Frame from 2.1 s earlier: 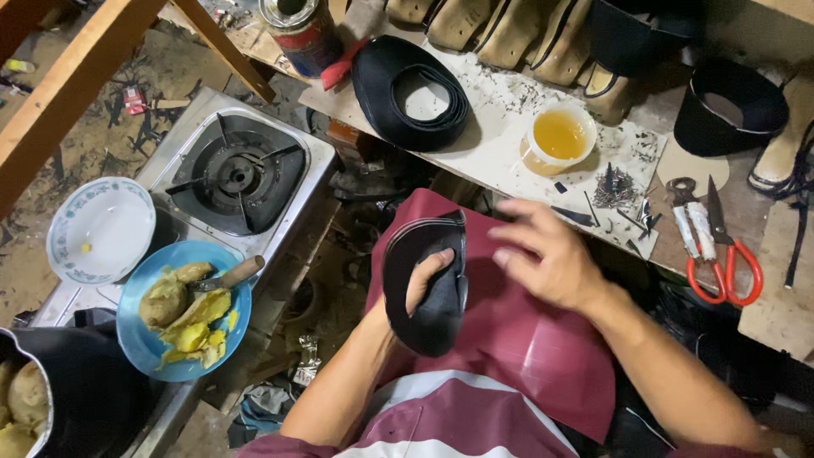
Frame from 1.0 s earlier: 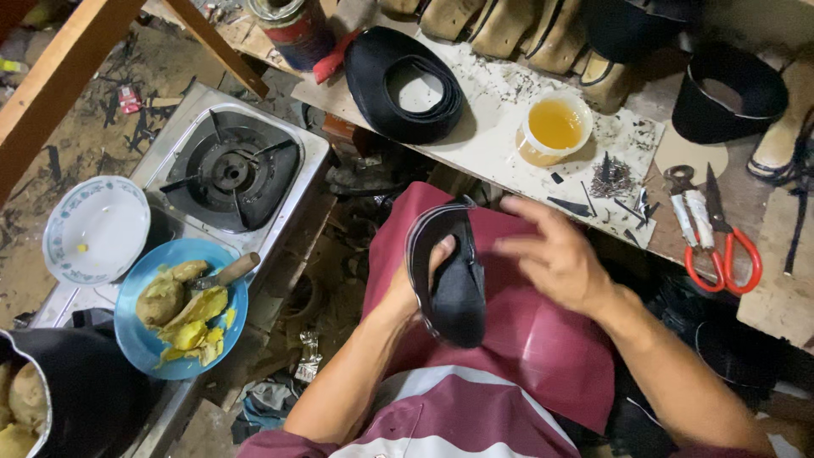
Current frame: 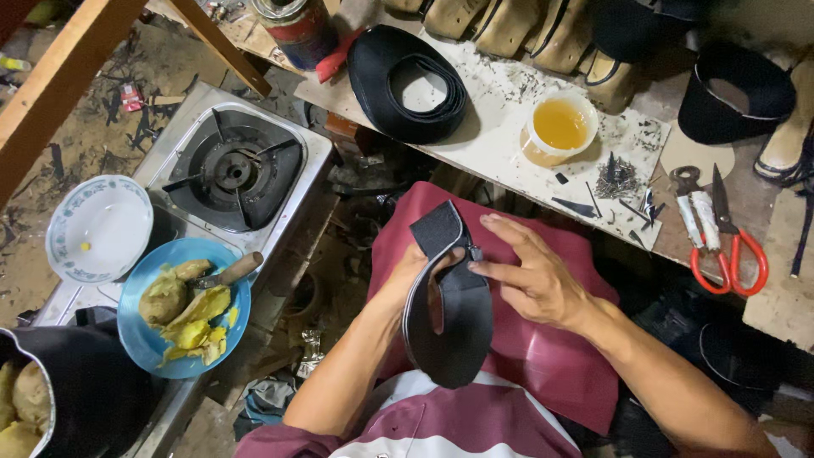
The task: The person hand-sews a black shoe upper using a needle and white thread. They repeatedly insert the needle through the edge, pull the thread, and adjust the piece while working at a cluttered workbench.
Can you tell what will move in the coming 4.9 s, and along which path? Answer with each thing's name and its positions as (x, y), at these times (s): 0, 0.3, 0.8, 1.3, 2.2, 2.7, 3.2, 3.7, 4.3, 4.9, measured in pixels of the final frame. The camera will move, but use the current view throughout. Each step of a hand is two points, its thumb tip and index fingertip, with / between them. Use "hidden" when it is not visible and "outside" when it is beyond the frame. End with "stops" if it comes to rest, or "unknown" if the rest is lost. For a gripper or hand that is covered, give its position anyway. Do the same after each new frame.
black shoe upper: (448, 295) (452, 305) (445, 313) (438, 305) (398, 317) (398, 314) (407, 300) (402, 294) (410, 293) (399, 274)
left hand: (457, 255)/(459, 244) (466, 258)/(463, 242) (461, 258)/(468, 251) (425, 234)/(434, 230) (416, 235)/(419, 230) (415, 226)/(412, 219) (425, 247)/(433, 255) (418, 240)/(430, 243) (429, 247)/(436, 230) (407, 224)/(415, 237)
right hand: (505, 281)/(477, 262) (514, 274)/(477, 260) (515, 282)/(491, 267) (517, 280)/(487, 267) (476, 273)/(469, 244) (484, 294)/(462, 273) (524, 180)/(541, 145) (476, 277)/(442, 257) (479, 262)/(450, 241) (465, 277)/(457, 237)

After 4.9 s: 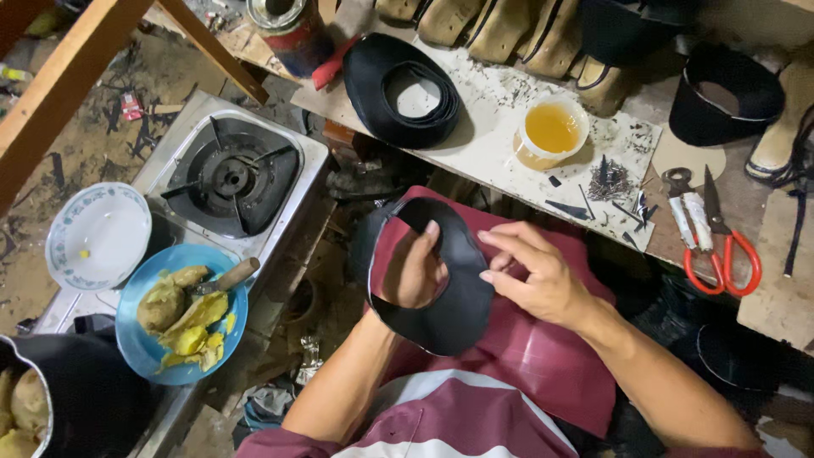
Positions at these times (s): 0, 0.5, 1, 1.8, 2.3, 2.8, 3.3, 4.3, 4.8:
black shoe upper: (426, 276) (409, 276) (415, 266) (406, 257) (397, 261) (409, 262) (394, 252) (406, 269) (409, 265)
left hand: (433, 229)/(441, 242) (441, 259)/(435, 277) (453, 254)/(460, 260) (452, 247)/(470, 252) (439, 257)/(456, 255) (446, 276)/(470, 256) (437, 250)/(453, 243) (417, 232)/(423, 224) (426, 234)/(430, 218)
right hand: (489, 277)/(481, 241) (530, 170)/(550, 135) (505, 268)/(481, 243) (490, 261)/(482, 231) (534, 155)/(548, 147) (503, 263)/(471, 251) (507, 263)/(484, 257) (519, 141)/(545, 104) (487, 242)/(480, 215)

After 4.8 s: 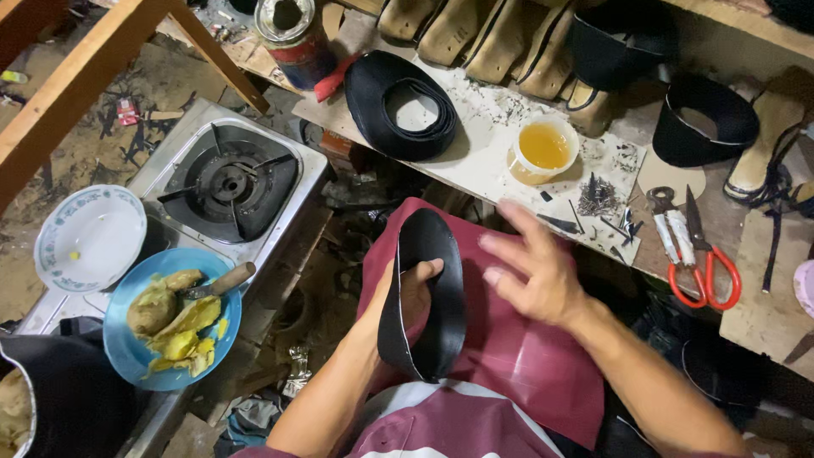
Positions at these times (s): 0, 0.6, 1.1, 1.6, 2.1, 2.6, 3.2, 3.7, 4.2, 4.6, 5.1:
black shoe upper: (422, 294) (421, 293) (415, 293) (422, 284) (416, 279) (426, 272) (383, 257) (427, 124) (549, 47) stops
left hand: (439, 264)/(442, 248) (436, 261)/(440, 237) (442, 276)/(443, 301) (444, 264)/(451, 283) (453, 275)/(439, 291) (451, 269)/(453, 282) (422, 233)/(430, 256) (422, 267)/(430, 251) (437, 397)/(455, 360) outside/(598, 413) (455, 196)/(445, 135)
right hand: (497, 273)/(491, 247) (492, 301)/(473, 285) (481, 301)/(463, 281) (479, 308)/(474, 270) (490, 300)/(473, 280) (484, 320)/(466, 315) (446, 332)/(475, 256) (492, 195)/(546, 139) (476, 138)/(533, 69) (472, 265)/(501, 211) (499, 305)/(518, 263)

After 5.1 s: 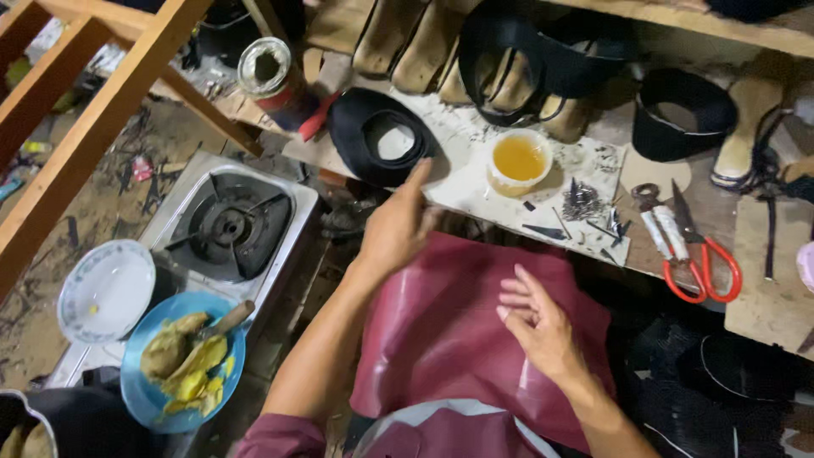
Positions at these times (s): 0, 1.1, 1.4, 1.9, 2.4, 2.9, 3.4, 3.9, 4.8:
black shoe upper: hidden (401, 237) (419, 309) (415, 335) (417, 327) (426, 336) (410, 320) (412, 285) (436, 275)
left hand: (444, 211)/(427, 156) (417, 265)/(413, 261) (444, 294)/(439, 282) (479, 309)/(463, 309) (471, 305)/(456, 316) (464, 314)/(465, 295) (448, 304)/(451, 279) (447, 287)/(457, 260) (470, 289)/(483, 268)
right hand: (504, 313)/(518, 269) (503, 308)/(506, 278) (488, 295)/(489, 269) (492, 302)/(490, 276) (507, 295)/(506, 264) (498, 301)/(492, 265) (513, 173)/(536, 121) (533, 236)/(527, 222) (525, 296)/(485, 287)

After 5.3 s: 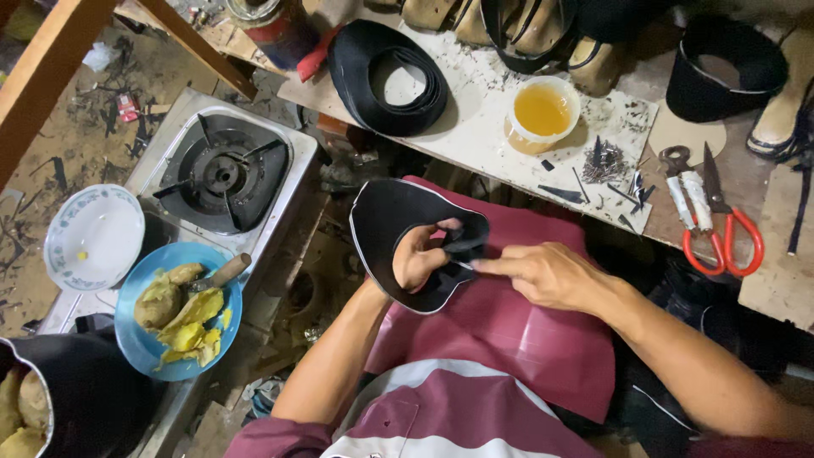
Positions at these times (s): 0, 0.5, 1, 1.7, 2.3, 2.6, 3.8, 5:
black shoe upper: (416, 244) (436, 262) (397, 257) (462, 262) (446, 251) (454, 240) (430, 270) (411, 263)
left hand: (443, 257)/(457, 228) (438, 252)/(441, 220) (437, 238)/(441, 207) (454, 251)/(465, 217) (439, 238)/(444, 201) (446, 236)/(440, 204) (435, 267)/(437, 261) (450, 239)/(457, 241)
right hand: (517, 279)/(480, 268) (524, 151)/(544, 104) (510, 214)/(510, 194) (495, 275)/(488, 273) (493, 293)/(474, 279) (489, 260)/(493, 222) (504, 149)/(530, 122) (494, 271)/(471, 259)

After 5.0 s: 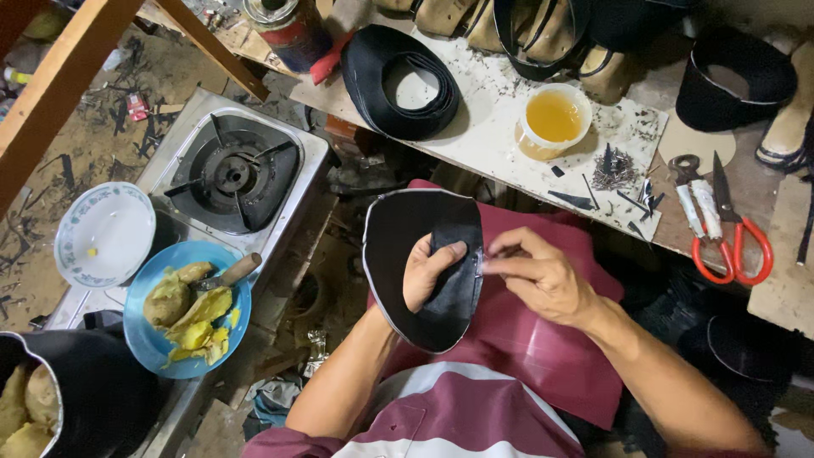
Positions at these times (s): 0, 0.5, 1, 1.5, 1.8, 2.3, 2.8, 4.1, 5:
black shoe upper: (424, 268) (432, 315) (430, 307) (449, 279) (422, 261) (401, 288) (440, 299) (430, 271) (410, 269)
left hand: (463, 245)/(470, 247) (456, 237)/(463, 228) (460, 246)/(467, 243) (435, 219)/(440, 208) (400, 210)/(404, 201) (421, 216)/(424, 209) (461, 229)/(461, 226) (457, 238)/(471, 249) (451, 258)/(461, 276)
right hand: (506, 277)/(484, 265) (506, 269)/(482, 253) (511, 276)/(484, 266) (505, 270)/(491, 256) (543, 157)/(554, 128) (529, 187)/(535, 184) (512, 261)/(490, 237) (513, 267)/(491, 252) (524, 171)/(536, 140)

